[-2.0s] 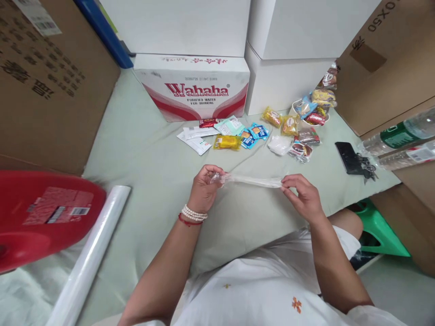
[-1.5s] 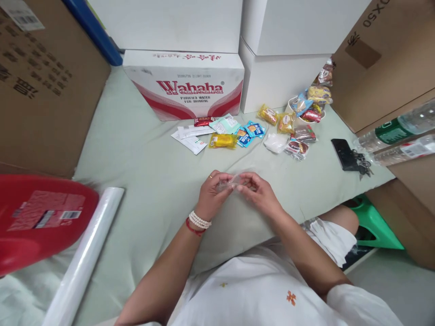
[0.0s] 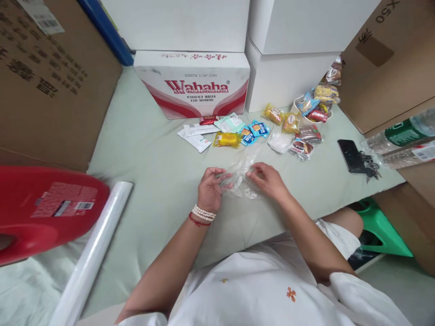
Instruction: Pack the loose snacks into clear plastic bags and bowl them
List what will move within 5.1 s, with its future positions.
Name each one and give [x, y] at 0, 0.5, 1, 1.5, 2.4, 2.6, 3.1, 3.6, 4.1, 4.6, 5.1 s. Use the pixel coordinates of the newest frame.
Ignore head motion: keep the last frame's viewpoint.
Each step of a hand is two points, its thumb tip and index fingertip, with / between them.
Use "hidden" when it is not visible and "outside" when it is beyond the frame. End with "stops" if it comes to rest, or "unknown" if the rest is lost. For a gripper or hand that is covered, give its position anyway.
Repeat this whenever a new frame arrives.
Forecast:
clear plastic bag: [237, 179] [240, 182] [242, 181] [242, 177] [244, 190] [244, 190] [244, 190] [244, 190] [243, 176] [238, 172] [235, 175]
yellow snack packet: [227, 139] [227, 139] [227, 139] [227, 139] [224, 140] [233, 127] [243, 180] stops
left hand: [220, 173]/[219, 172] [211, 171]/[210, 179] [208, 173]/[196, 163] [200, 159]/[197, 160] [222, 206]/[222, 189] [223, 206]/[217, 185] [213, 206]/[224, 190] [216, 219]/[220, 202] [213, 195]/[217, 198] [207, 180]/[200, 169] [215, 172]/[213, 163]
right hand: [249, 173]/[251, 171] [267, 168]/[268, 170] [268, 173]/[266, 175] [273, 171]/[274, 174] [225, 142]/[226, 133] [232, 135]/[230, 122] [250, 187]/[243, 173] [273, 194]/[267, 195] [271, 198]/[266, 199] [256, 155]/[251, 150] [243, 166]/[236, 169]

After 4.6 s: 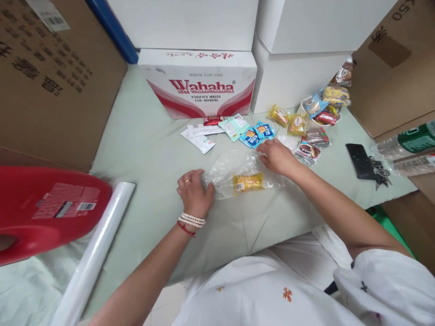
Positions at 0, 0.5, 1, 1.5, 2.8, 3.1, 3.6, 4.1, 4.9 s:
clear plastic bag: [241, 176] [239, 179] [239, 184] [251, 179] [302, 128] [291, 135] [295, 138] stops
yellow snack packet: [248, 183] [248, 183] [240, 183] [251, 179] [302, 128] [291, 135] [295, 138] stops
small folded white plastic wad: [288, 142] [288, 142] [288, 142] [288, 142] [288, 142] [288, 142] [261, 156] [259, 167] [262, 166]
white paper bowl with blue pattern: hidden [121, 113] [121, 113] [121, 113] [121, 113] [121, 113] [121, 113] [110, 112] [231, 202]
bunch of clear plastic bags: hidden [133, 70] [133, 70] [133, 70] [133, 70] [133, 70] [133, 70] [95, 103] [227, 208]
left hand: [210, 182]/[203, 171] [218, 174]/[216, 165] [222, 182]/[223, 181] [246, 191]/[251, 179] [193, 219]/[202, 208] [196, 222]/[204, 210] [195, 221]/[203, 213] [139, 124]/[122, 114] [221, 213]/[228, 215]
right hand: [260, 158]/[255, 153] [247, 170]/[240, 173] [252, 192]/[239, 196] [268, 180]/[268, 175] [318, 103]/[307, 116] [290, 126]/[289, 126] [264, 168]/[260, 165] [263, 184]/[260, 170] [230, 203]/[221, 197]

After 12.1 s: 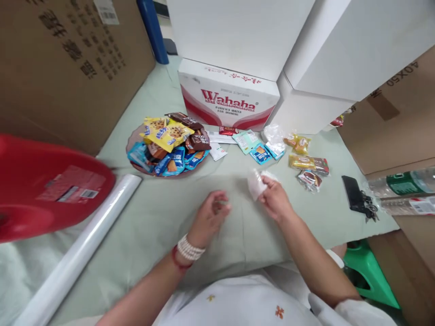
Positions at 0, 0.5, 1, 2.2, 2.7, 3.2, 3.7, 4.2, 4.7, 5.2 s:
clear plastic bag: [256, 184] [252, 202] [242, 191] [246, 200] [236, 200] [232, 190] [249, 193] [233, 188] [240, 206] [234, 206]
left hand: [232, 205]/[227, 197] [238, 203]/[230, 201] [240, 208]/[236, 205] [229, 193]/[228, 197] [219, 185]/[218, 190] [228, 192]/[227, 193] [222, 188]/[214, 190] [190, 183]/[182, 184] [234, 193]/[229, 200] [214, 220]/[203, 219]
right hand: [256, 188]/[254, 180] [273, 196]/[273, 195] [238, 200]/[238, 201] [267, 205]/[270, 205] [248, 213]/[246, 207] [240, 202]/[240, 205] [288, 190]/[285, 191] [263, 185]/[267, 189] [262, 204]/[260, 209] [266, 181]/[270, 183]

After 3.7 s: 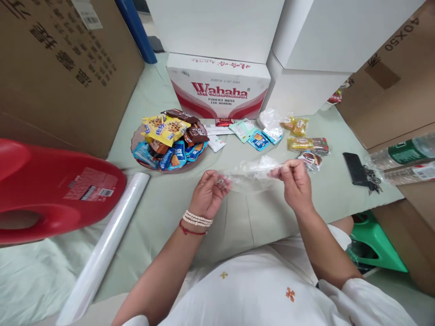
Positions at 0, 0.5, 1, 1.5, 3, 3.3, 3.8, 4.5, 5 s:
small folded white plastic wad: [267, 167] [267, 167] [267, 167] [267, 167] [267, 167] [275, 169] [285, 150] [297, 130] [290, 132]
clear plastic bag: [249, 176] [239, 175] [251, 193] [243, 193] [243, 191] [250, 190] [256, 182] [263, 172] [245, 188]
left hand: [223, 174]/[217, 177] [193, 172]/[186, 175] [235, 177]/[232, 185] [220, 203]/[210, 205] [209, 192]/[203, 195] [219, 192]/[202, 183] [217, 194]/[208, 180] [245, 191]/[245, 174] [225, 204]/[228, 185]
right hand: [284, 167]/[283, 170] [262, 168]/[267, 173] [262, 184]/[262, 191] [265, 164]/[270, 166] [268, 179]/[267, 182] [285, 163]/[286, 167] unknown

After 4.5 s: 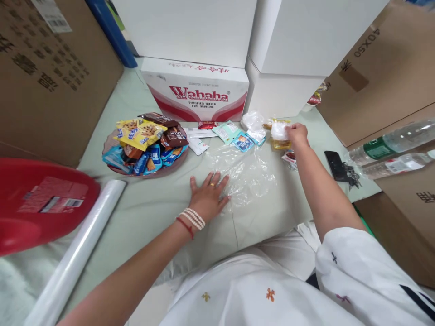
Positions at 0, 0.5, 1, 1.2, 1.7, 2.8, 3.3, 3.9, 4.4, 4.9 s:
clear plastic bag: [243, 174] [225, 191] [225, 191] [225, 191] [225, 191] [225, 191] [225, 191] [229, 188] [220, 177] [221, 176]
bunch of white sachets: [198, 140] [198, 140] [195, 139] [195, 130] [195, 140] [225, 194] [227, 187] [231, 186] stops
left hand: [229, 194]/[229, 177] [208, 208]/[211, 189] [206, 213]/[209, 195] [207, 215]/[211, 198] [205, 212]/[209, 198] [201, 215]/[201, 197] [201, 215]/[200, 196] [202, 233]/[211, 231] [187, 184]/[186, 178] [221, 190]/[229, 183]
right hand: [285, 127]/[285, 131] [245, 186]/[240, 176] [203, 136]/[200, 132] [203, 127]/[204, 127] [207, 149]/[203, 141] [234, 197]/[221, 187] [236, 193]/[225, 179] [265, 209]/[259, 208] [246, 170]/[244, 170] [228, 162]/[226, 153]

